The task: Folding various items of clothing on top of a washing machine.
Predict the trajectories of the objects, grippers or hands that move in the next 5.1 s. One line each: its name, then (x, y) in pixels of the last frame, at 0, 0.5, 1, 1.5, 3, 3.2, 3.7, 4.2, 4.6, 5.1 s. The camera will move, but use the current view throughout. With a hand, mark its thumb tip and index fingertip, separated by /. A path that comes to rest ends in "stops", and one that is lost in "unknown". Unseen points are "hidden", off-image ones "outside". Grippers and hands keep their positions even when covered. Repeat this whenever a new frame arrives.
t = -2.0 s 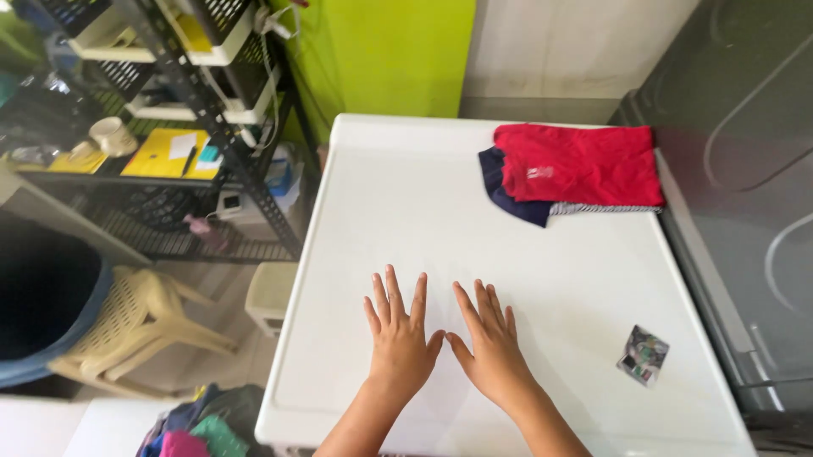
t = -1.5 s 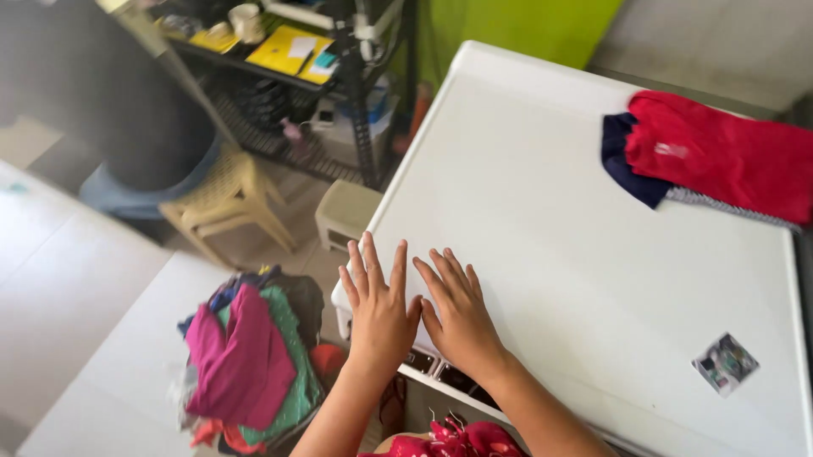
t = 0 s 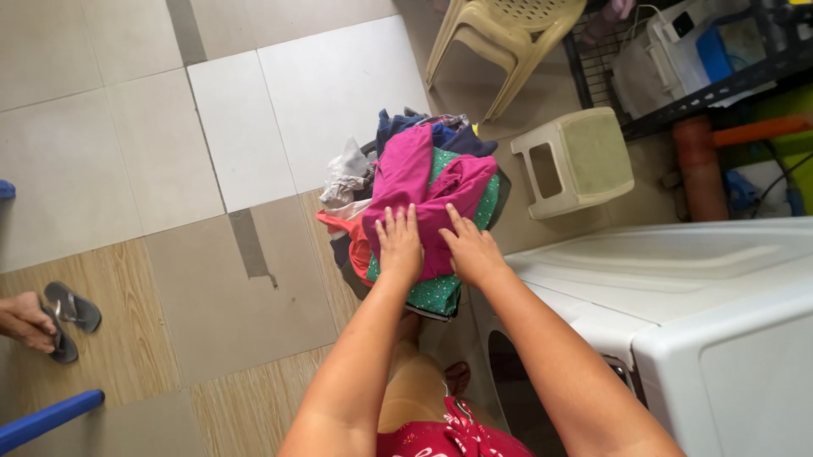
pink button-up shirt: (426, 197) (419, 182) (567, 264) outside outside outside outside (783, 424) (783, 438) outside
left hand: (417, 241)/(410, 206) (438, 236)/(430, 232) (539, 290)/(540, 253) outside outside outside outside outside outside outside
right hand: (454, 259)/(442, 230) (440, 244)/(434, 208) (714, 236)/(630, 232) outside outside outside unknown

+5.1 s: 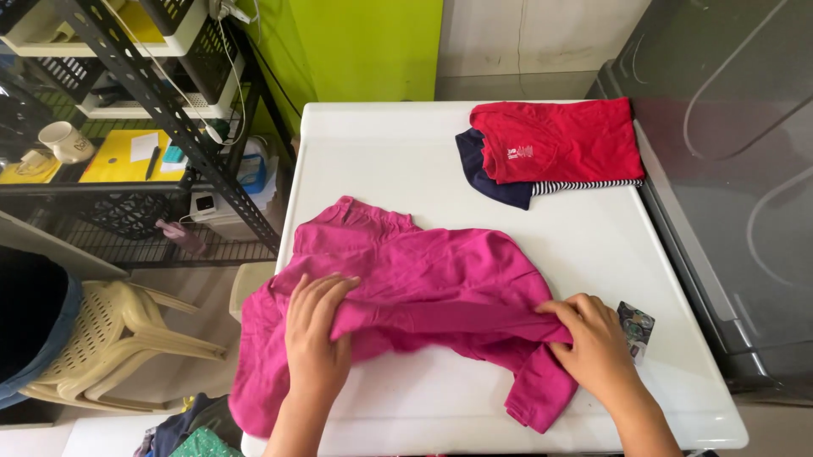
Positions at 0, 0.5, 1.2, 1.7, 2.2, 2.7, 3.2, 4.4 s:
pink button-up shirt: (406, 305) (407, 323) (484, 298) (475, 290) (462, 243) (461, 288) (461, 288) (451, 301)
left hand: (343, 315)/(356, 288) (297, 331)/(303, 313) (374, 383)/(350, 314) (329, 305)/(337, 286) (299, 316)/(310, 286) (350, 330)/(344, 309) (374, 298)/(331, 263) (377, 294)/(332, 258)
right hand: (556, 344)/(540, 311) (519, 415)/(498, 366) (617, 357)/(629, 313) (628, 300)/(613, 275) (676, 291)/(661, 263) (590, 364)/(588, 361) (534, 312)/(547, 272) (512, 279)/(503, 269)

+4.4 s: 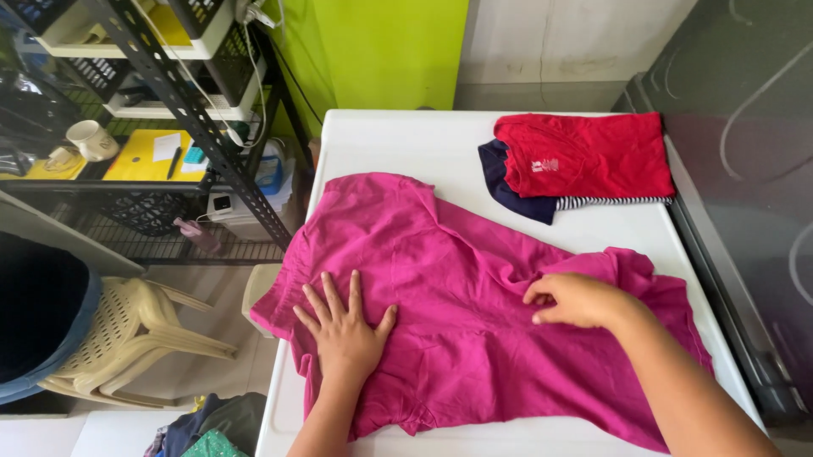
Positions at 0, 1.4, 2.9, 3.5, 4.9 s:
pink button-up shirt: (470, 317) (481, 303) (477, 304) (484, 300) (486, 299)
left hand: (395, 308)/(351, 270) (395, 310)/(353, 274) (395, 237)/(396, 211) (418, 253)/(394, 209) (389, 413)/(396, 395)
right hand: (535, 298)/(525, 287) (495, 283)/(495, 252) (496, 278)/(497, 253) (499, 279)/(499, 253) (613, 422)/(597, 403)

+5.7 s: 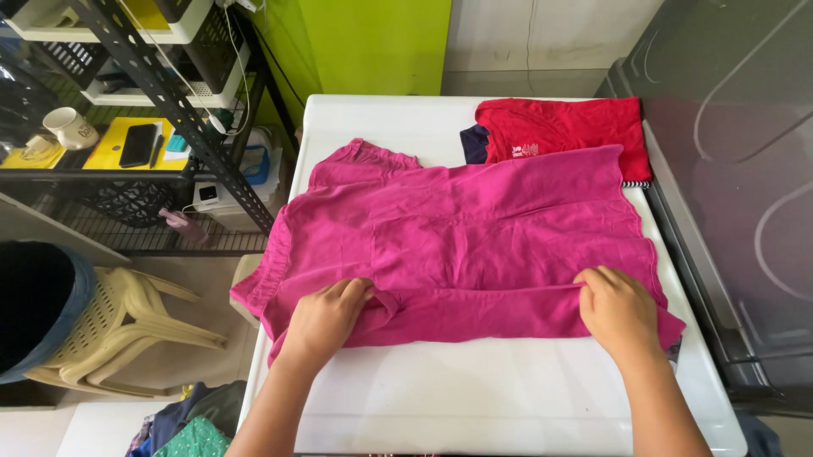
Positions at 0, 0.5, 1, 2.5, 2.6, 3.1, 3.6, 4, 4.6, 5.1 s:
pink button-up shirt: (457, 251) (455, 251) (451, 244) (458, 265) (458, 265) (458, 265) (458, 265) (456, 272) (456, 289) (458, 290)
left hand: (369, 295)/(364, 290) (371, 266)/(368, 252) (361, 325)/(372, 308) (390, 310)/(378, 265) (389, 313)/(370, 266) (364, 286)/(356, 258) (351, 182)/(340, 159) (351, 197)/(344, 178) (340, 274)/(330, 254) (340, 277)/(350, 258)
right hand: (591, 288)/(581, 287) (578, 281)/(574, 259) (596, 321)/(578, 303) (547, 322)/(557, 279) (547, 327)/(556, 287) (560, 312)/(565, 281) (550, 209)/(547, 185) (552, 201)/(548, 182) (591, 274)/(584, 259) (590, 283)/(580, 273)

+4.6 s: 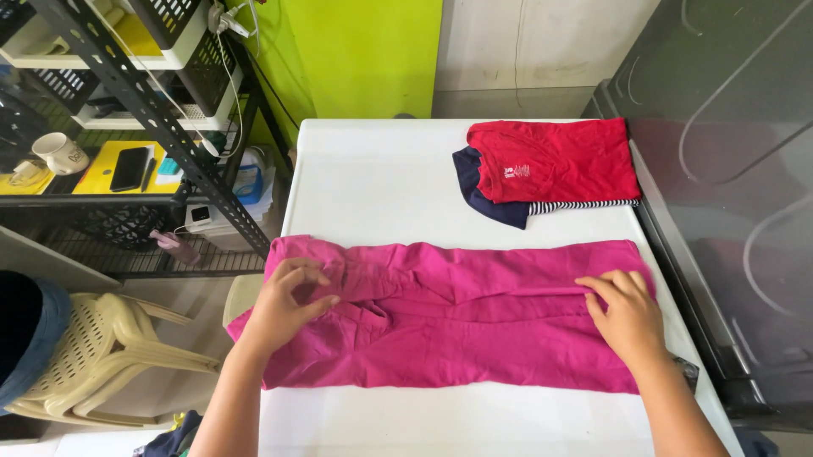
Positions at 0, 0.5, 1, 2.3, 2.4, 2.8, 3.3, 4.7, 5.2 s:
pink button-up shirt: (455, 315) (456, 316) (459, 317) (455, 322) (455, 322) (455, 322) (453, 321) (370, 307) (369, 305)
left hand: (336, 302)/(326, 282) (337, 306)/(346, 285) (328, 336)/(339, 316) (403, 307)/(375, 268) unknown
right hand: (589, 296)/(581, 280) (588, 304)/(577, 294) (589, 302)/(587, 296) (487, 308)/(493, 278) (518, 303)/(526, 276) (604, 297)/(649, 280) (635, 293)/(656, 269) (440, 302)/(448, 271) (461, 303)/(483, 279)

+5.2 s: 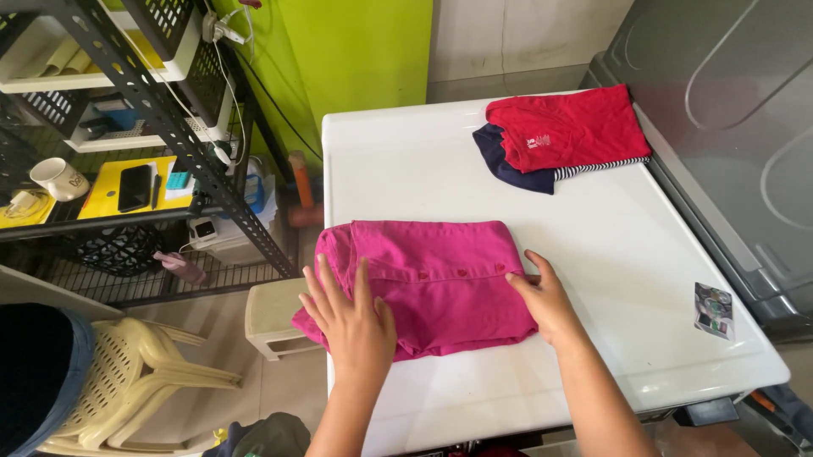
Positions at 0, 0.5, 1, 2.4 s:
pink button-up shirt: (422, 287) (412, 294) (448, 310) (557, 268)
left hand: (373, 306)/(361, 262) (499, 342)/(482, 274) (476, 307)/(485, 292) (419, 201)/(450, 192)
right hand: (511, 275)/(525, 251) (513, 283)/(512, 249) (518, 331)/(494, 290) (656, 201)/(633, 206)

